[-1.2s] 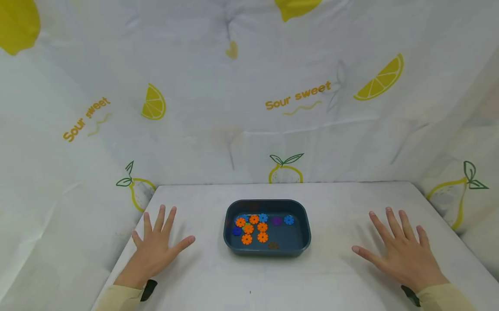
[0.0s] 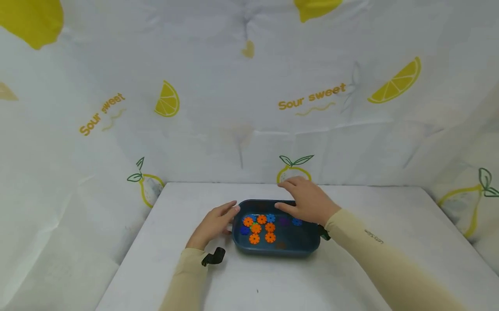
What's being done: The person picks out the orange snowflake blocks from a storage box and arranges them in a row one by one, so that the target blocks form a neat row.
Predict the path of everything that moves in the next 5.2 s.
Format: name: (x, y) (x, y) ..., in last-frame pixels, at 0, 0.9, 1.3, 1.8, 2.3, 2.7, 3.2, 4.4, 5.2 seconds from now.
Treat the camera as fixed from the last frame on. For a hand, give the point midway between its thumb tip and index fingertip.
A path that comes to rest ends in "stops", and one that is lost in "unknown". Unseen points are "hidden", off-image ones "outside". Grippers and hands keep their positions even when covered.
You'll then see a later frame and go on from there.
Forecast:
orange snowflake block: (248, 221) (247, 221) (245, 221) (247, 218) (286, 222) (286, 222) (286, 224) (282, 222) (324, 208)
right hand: (283, 197) (250, 221) (250, 222) (250, 219) (292, 208) (286, 208) (284, 222) (289, 224) (329, 212)

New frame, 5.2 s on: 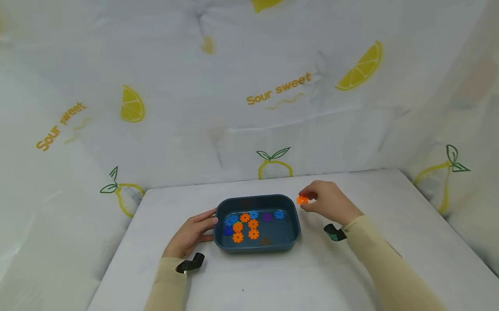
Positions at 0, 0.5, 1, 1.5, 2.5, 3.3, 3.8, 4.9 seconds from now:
orange snowflake block: (302, 200) (319, 212) (318, 214) stops
right hand: (307, 204) (324, 215) (324, 217) (323, 218) (325, 217) (315, 201) (256, 204) (239, 229)

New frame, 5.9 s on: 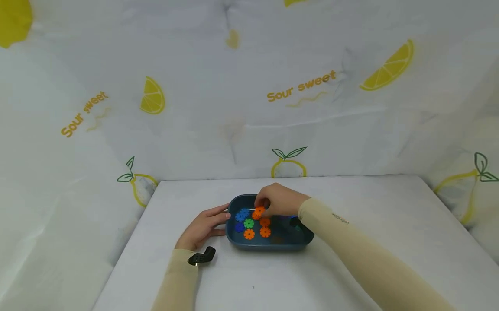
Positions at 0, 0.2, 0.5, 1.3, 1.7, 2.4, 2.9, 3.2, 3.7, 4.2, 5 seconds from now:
orange snowflake block: (258, 213) (273, 206) (295, 203) (347, 210) (346, 217) stops
right hand: (264, 214) (277, 209) (300, 205) (354, 213) (354, 219) (352, 220) (353, 219) (353, 220) (353, 220) (352, 220) (346, 210)

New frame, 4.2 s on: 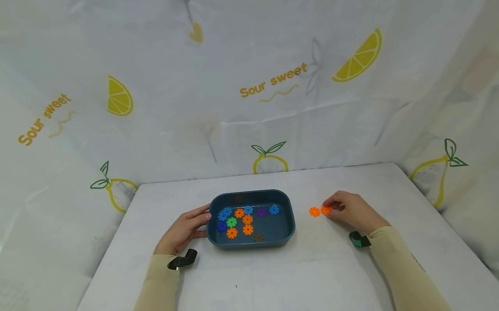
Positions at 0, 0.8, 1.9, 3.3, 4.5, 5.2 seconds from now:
orange snowflake block: (239, 213) (239, 213) (238, 213) (236, 214) (237, 207) (302, 196)
right hand: (332, 212) (325, 203) (242, 212) (241, 217) (241, 212) (308, 198)

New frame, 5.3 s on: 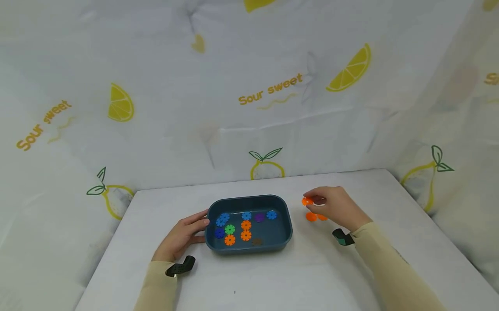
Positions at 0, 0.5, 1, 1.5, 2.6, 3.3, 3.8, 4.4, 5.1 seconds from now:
orange snowflake block: (307, 201) (334, 209) (333, 213) stops
right hand: (312, 204) (337, 213) (338, 216) (338, 217) (338, 216) (292, 202) (247, 221) (247, 226) (246, 228)

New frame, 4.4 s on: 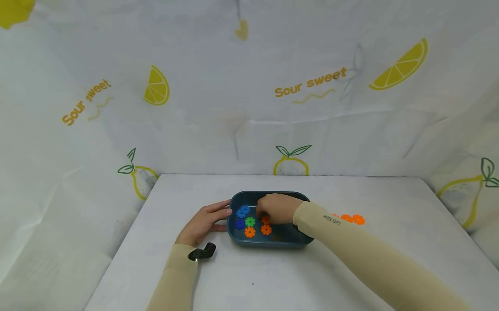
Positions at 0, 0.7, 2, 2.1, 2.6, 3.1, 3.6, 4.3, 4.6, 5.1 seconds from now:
orange snowflake block: (266, 219) (264, 218) (320, 200) (329, 203) (373, 211) (377, 217) (374, 219) stops
right hand: (269, 221) (268, 223) (329, 203) (337, 204) (381, 215) (384, 220) stops

